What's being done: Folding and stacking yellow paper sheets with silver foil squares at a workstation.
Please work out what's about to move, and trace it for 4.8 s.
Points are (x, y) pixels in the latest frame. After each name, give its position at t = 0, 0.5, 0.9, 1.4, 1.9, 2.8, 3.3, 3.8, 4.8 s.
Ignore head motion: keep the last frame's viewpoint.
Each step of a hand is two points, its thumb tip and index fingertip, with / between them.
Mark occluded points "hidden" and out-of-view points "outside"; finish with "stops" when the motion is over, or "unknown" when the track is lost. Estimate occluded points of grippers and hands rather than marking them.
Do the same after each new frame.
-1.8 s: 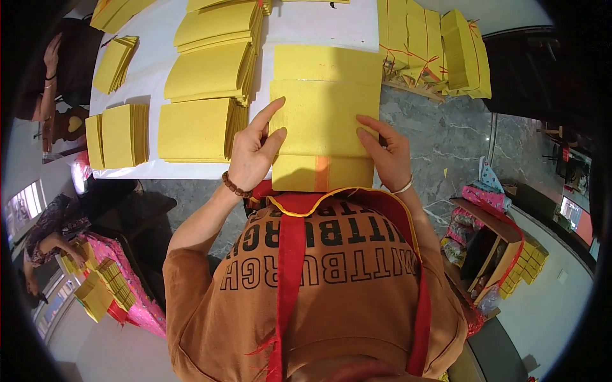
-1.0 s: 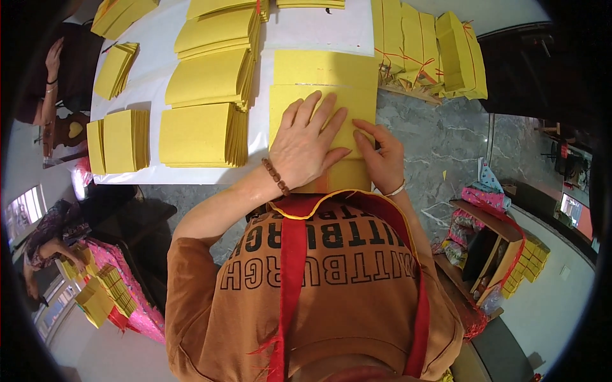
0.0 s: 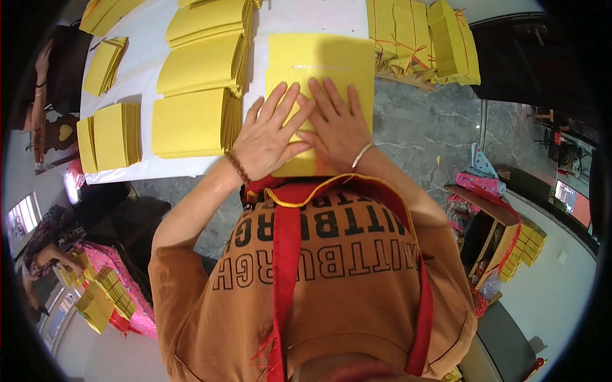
folded yellow paper sheets: (318, 107) (325, 106) (332, 21) outside outside outside outside hidden hidden
left hand: (307, 145)/(308, 101) (301, 128)/(317, 104) (309, 69)/(321, 33) (329, 138)/(333, 104) (329, 136)/(331, 103) (328, 134)/(333, 101) (308, 127)/(329, 103) (250, 99)/(261, 80) (293, 169)/(296, 157)
right hand: (304, 134)/(302, 98) (361, 124)/(355, 94) (383, 41)/(373, 20) outside outside outside (352, 93)/(347, 74) (373, 114)/(381, 87) (361, 125)/(354, 124)

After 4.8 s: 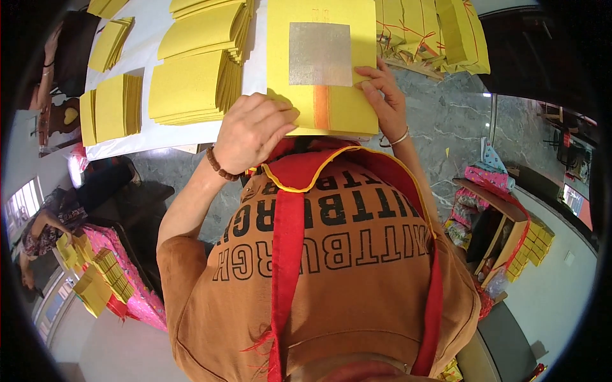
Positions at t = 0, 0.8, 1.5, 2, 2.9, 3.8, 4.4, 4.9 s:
left hand: (290, 127)/(293, 113) (281, 106)/(280, 105) (269, 84)/(288, 67) (278, 97)/(276, 95) (283, 66)/(272, 81) (330, 102)/(339, 63) (315, 115)/(312, 65) (310, 89)/(324, 59)
right hand: (364, 87)/(357, 87) (381, 79)/(358, 85) (362, 91)/(361, 74) (363, 103)/(365, 86) (359, 83)/(367, 60) (310, 99)/(312, 57) (315, 97)/(323, 59) (365, 85)/(361, 54)

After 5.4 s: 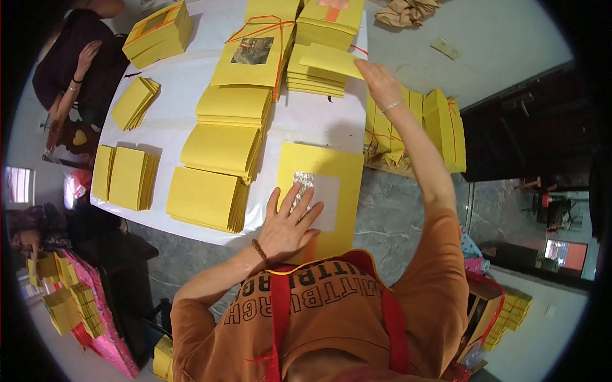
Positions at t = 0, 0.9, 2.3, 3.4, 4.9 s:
folded yellow paper sheets: (333, 61) (318, 61) hidden hidden hidden
left hand: (313, 232)/(319, 202) (314, 229)/(318, 199) (286, 256)/(293, 243) (280, 224)/(278, 226) (283, 225)/(278, 222)
right hand: (369, 78)/(358, 62) (352, 93)/(325, 71) (346, 220)/(343, 213) (337, 230)/(345, 208) (342, 235)/(345, 219)

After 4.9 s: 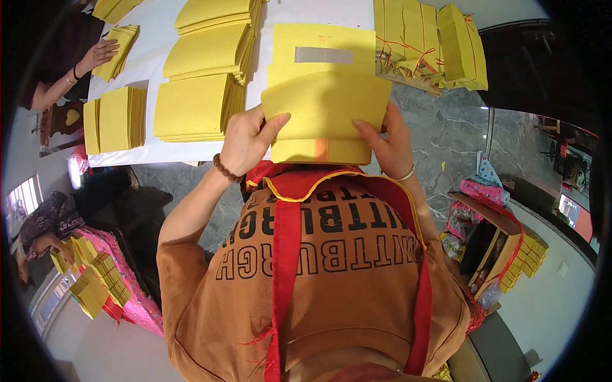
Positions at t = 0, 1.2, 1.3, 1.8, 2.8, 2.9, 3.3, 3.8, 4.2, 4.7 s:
folded yellow paper sheets: (325, 105) (322, 101) (321, 99) (325, 104) (319, 106) (320, 107) (322, 91) outside outside outside
left hand: (285, 120)/(280, 119) (302, 109)/(301, 77) (340, 128)/(346, 91) (330, 131)/(340, 96) (310, 139)/(315, 93) (313, 140)/(317, 96) (312, 117)/(326, 89) (327, 87)/(334, 46) (325, 114)/(334, 88) (328, 118)/(336, 94)
right hand: (358, 127)/(361, 109) (356, 108)/(363, 86) (355, 107)/(361, 86) (292, 129)/(296, 88) (320, 115)/(343, 78) (323, 116)/(348, 80) (362, 103)/(376, 65) outside outside outside

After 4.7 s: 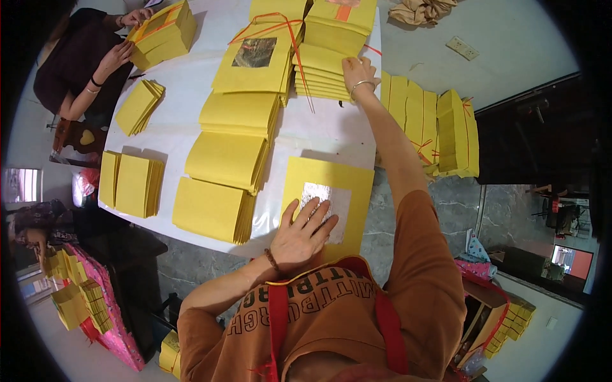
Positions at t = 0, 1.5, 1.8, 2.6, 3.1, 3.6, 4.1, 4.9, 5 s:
folded yellow paper sheets: hidden (322, 223) (322, 221) (322, 215) (322, 215) (324, 214) (320, 240) (322, 219) (322, 220)
left hand: (324, 237)/(333, 218) (296, 272)/(304, 257) (295, 269)/(299, 262) (291, 254)/(290, 251) (291, 249)/(291, 249) (284, 240)/(300, 226) (283, 260)/(291, 250) (291, 215)/(283, 203) (287, 216)/(278, 202)
right hand: (345, 63)/(347, 60) (369, 243)/(353, 223) (370, 237)/(347, 225) (370, 238)/(349, 225) (355, 239)/(350, 227) (348, 242)/(350, 230) (346, 266)/(344, 256) (345, 237)/(355, 212) (346, 237)/(356, 212)

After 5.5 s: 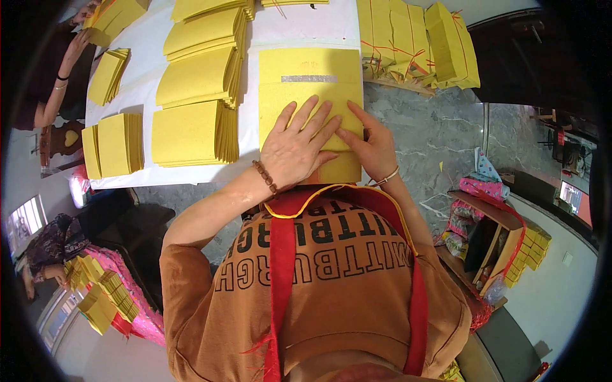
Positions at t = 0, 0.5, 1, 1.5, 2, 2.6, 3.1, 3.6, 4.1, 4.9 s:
folded yellow paper sheets: (311, 117) (308, 115) (310, 120) (311, 114) (307, 48) outside outside outside hidden hidden
left hand: (330, 155)/(338, 116) (321, 150)/(327, 113) (305, 148)/(302, 105) (312, 153)/(317, 119) (297, 71)/(307, 34) (318, 87)/(326, 53) (313, 111)/(322, 83) (312, 114)/(322, 90) (285, 172)/(290, 149) (283, 162)/(282, 158)
right hand: (340, 133)/(349, 105) (297, 158)/(295, 119) (294, 154)/(292, 120) (326, 149)/(330, 106) (366, 62)/(348, 36) outside outside outside (346, 127)/(338, 112) (344, 122)/(336, 115)

